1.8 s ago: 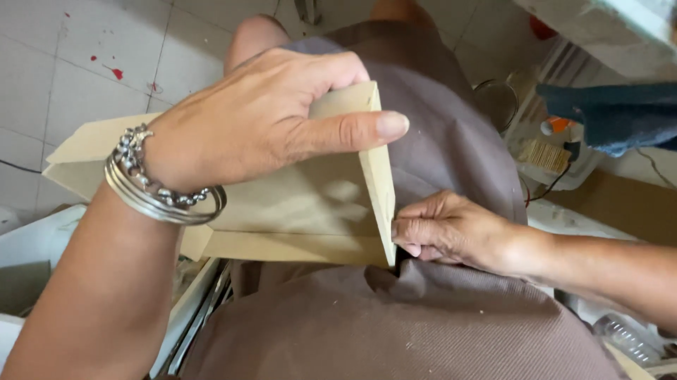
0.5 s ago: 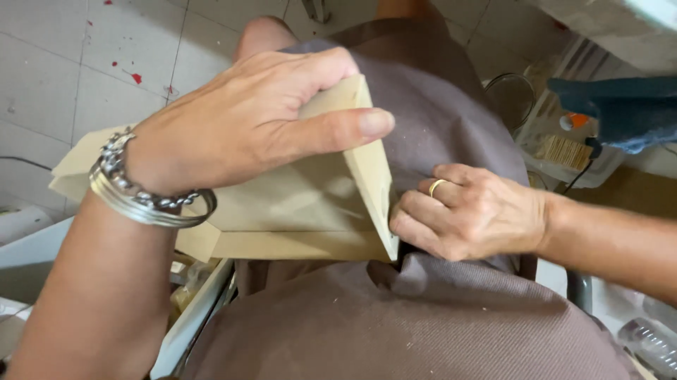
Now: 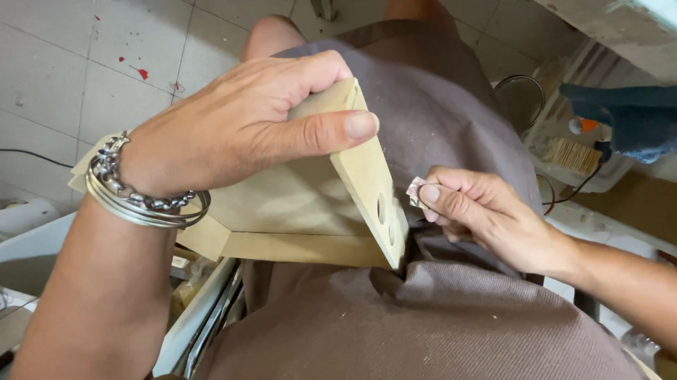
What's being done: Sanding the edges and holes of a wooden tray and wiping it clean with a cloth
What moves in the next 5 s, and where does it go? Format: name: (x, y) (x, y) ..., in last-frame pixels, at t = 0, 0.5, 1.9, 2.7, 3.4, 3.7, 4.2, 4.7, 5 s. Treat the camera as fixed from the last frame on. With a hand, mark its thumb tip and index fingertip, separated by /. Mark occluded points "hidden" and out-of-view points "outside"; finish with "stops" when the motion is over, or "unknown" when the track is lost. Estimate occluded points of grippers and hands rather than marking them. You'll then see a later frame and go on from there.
wooden tray with two holes: (291, 198) (283, 207) (291, 207) (292, 203) (305, 199) (303, 201) (304, 189) (299, 178) (249, 157)
small folded piece of sandpaper: (417, 193) (388, 208) hidden hidden (392, 208) (403, 201) (420, 190) (431, 199) (429, 210)
left hand: (372, 124)/(303, 126) (388, 137)/(304, 131) (395, 121)/(317, 125) (385, 127)/(309, 120) (391, 128)/(327, 124) (384, 120)/(309, 113) (356, 116)/(317, 122) (327, 260)/(299, 121) (260, 245)/(244, 248)
right hand: (426, 190)/(438, 222) (387, 216)/(402, 238) (410, 183)/(429, 209) (384, 207)/(428, 225) (391, 211)/(425, 231) (389, 192)/(420, 201) (429, 188)/(440, 224) (439, 196)/(458, 234) (436, 206)/(465, 239)

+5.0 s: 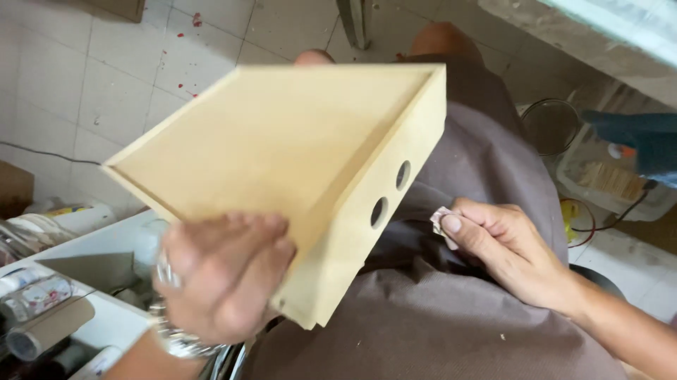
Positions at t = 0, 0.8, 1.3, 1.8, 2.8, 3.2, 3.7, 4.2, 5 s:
wooden tray with two holes: (286, 169) (347, 173) (344, 168) (340, 166) (338, 165) (339, 164) (338, 164) (343, 165) (349, 170)
small folded piece of sandpaper: (441, 223) (447, 208) (457, 223) hidden hidden hidden hidden hidden (465, 182)
left hand: (290, 240)/(277, 241) (373, 266)/(383, 255) (382, 265)/(392, 252) (386, 257)/(396, 248) (397, 253)/(396, 246) (395, 246)/(401, 239) (395, 247)/(399, 241) (391, 249)/(400, 242) (362, 260)/(366, 249)
right hand: (447, 219)/(474, 251) (454, 208)/(465, 242) (442, 210)/(459, 240) (449, 200)/(474, 213) (444, 212)/(469, 233) (444, 196)/(459, 225) (440, 197)/(467, 209) (451, 182)/(475, 201) (469, 196)/(467, 172)

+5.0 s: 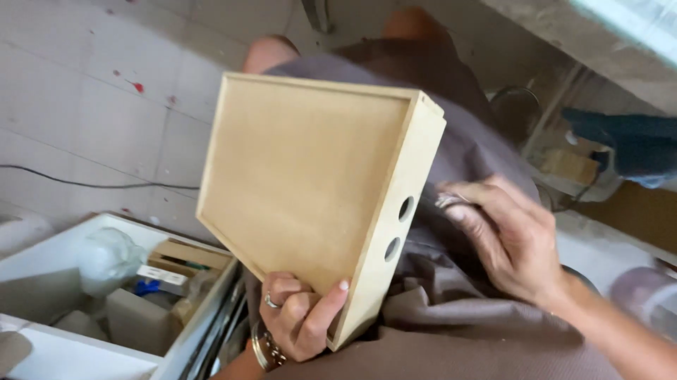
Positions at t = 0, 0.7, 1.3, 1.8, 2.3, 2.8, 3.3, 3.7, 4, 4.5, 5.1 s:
small folded piece of sandpaper: (446, 199) (412, 196) (396, 204) (401, 217) (398, 229) (391, 256) (396, 253) (402, 246) (409, 237) (407, 234) (399, 249)
left hand: (337, 295)/(340, 283) (337, 300)/(332, 282) (342, 296)/(336, 282) (342, 297)/(337, 278) (342, 290)/(337, 277) (341, 285)/(335, 276) (353, 287)/(348, 274) (346, 285)/(355, 270) (353, 289)/(356, 270) (349, 277)/(356, 269) (350, 284)/(355, 268)
right hand: (451, 216)/(447, 189) (422, 217)/(420, 189) (416, 214)/(409, 199) (421, 224)/(412, 210) (411, 232)/(410, 223) (412, 263)/(400, 249) (419, 266)/(401, 252) (412, 252)/(402, 263) (434, 253)/(418, 234) (431, 254)/(423, 231) (423, 268)/(392, 250)

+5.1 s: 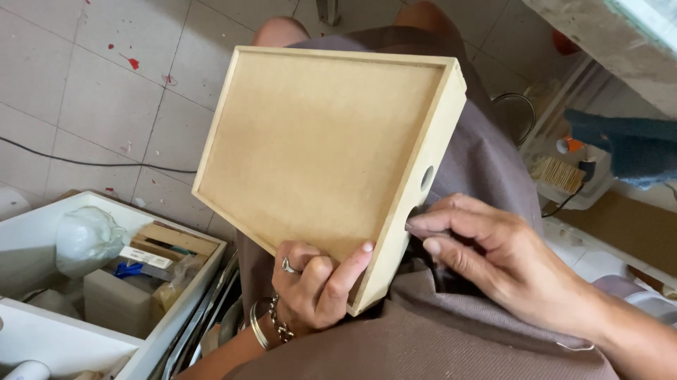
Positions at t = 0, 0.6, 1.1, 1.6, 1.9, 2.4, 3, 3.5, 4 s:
left hand: (360, 261)/(366, 245) (358, 260)/(369, 243) (360, 264)/(362, 249) (360, 256)/(374, 247) (361, 259)/(372, 251) (359, 261)/(370, 249) (365, 253)/(373, 249) (369, 263)/(379, 253) (365, 267)/(380, 249)
right hand: (436, 246)/(404, 230) (432, 249)/(406, 229) (425, 251)/(410, 238) (427, 224)/(434, 257) (432, 259)/(412, 237) (427, 229)/(426, 257) (426, 224)/(422, 253) (436, 246)/(446, 246) (452, 239)/(440, 237)

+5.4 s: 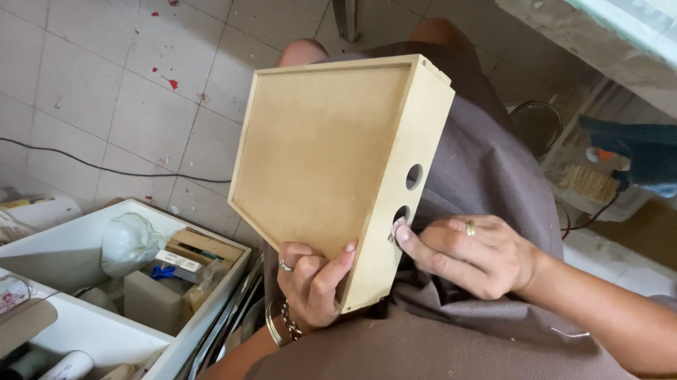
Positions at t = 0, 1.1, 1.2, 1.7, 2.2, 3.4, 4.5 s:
wooden tray with two holes: (333, 171) (337, 169) (336, 165) (312, 139) (319, 133) (321, 143) (310, 147)
small folded piece of sandpaper: (397, 229) (446, 89) (449, 79) (369, 6) (355, 46) (371, 107) (356, 113)
left hand: (357, 259)/(349, 250) (355, 257)/(337, 246) (360, 249)/(350, 244) (411, 246)/(394, 201) (343, 147)/(329, 50) (347, 176)/(317, 67) (332, 196)/(288, 85)
right hand: (422, 248)/(404, 231) (446, 111)/(440, 125) (440, 106)/(445, 113) (373, 29)/(369, 28) (369, 70)/(355, 73) (379, 125)/(378, 121) (369, 127)/(360, 126)

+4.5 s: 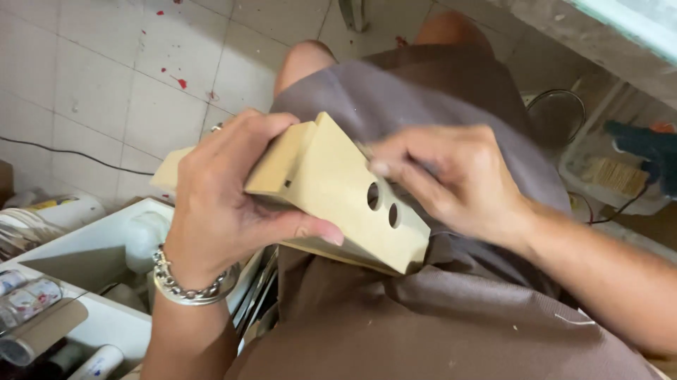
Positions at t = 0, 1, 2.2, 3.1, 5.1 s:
wooden tray with two holes: (317, 195) (324, 202) (304, 221) (310, 219) (328, 211)
small folded piece of sandpaper: (365, 151) (431, 206) (385, 181) (406, 208) hidden
left hand: (341, 245)/(293, 131) (330, 250)/(282, 139) (348, 265)/(290, 151) (348, 264)/(292, 150) (306, 231)/(262, 141)
right hand: (379, 166)/(369, 164) (443, 213)/(431, 211) (385, 194)/(378, 200) (406, 216)/(416, 221) outside

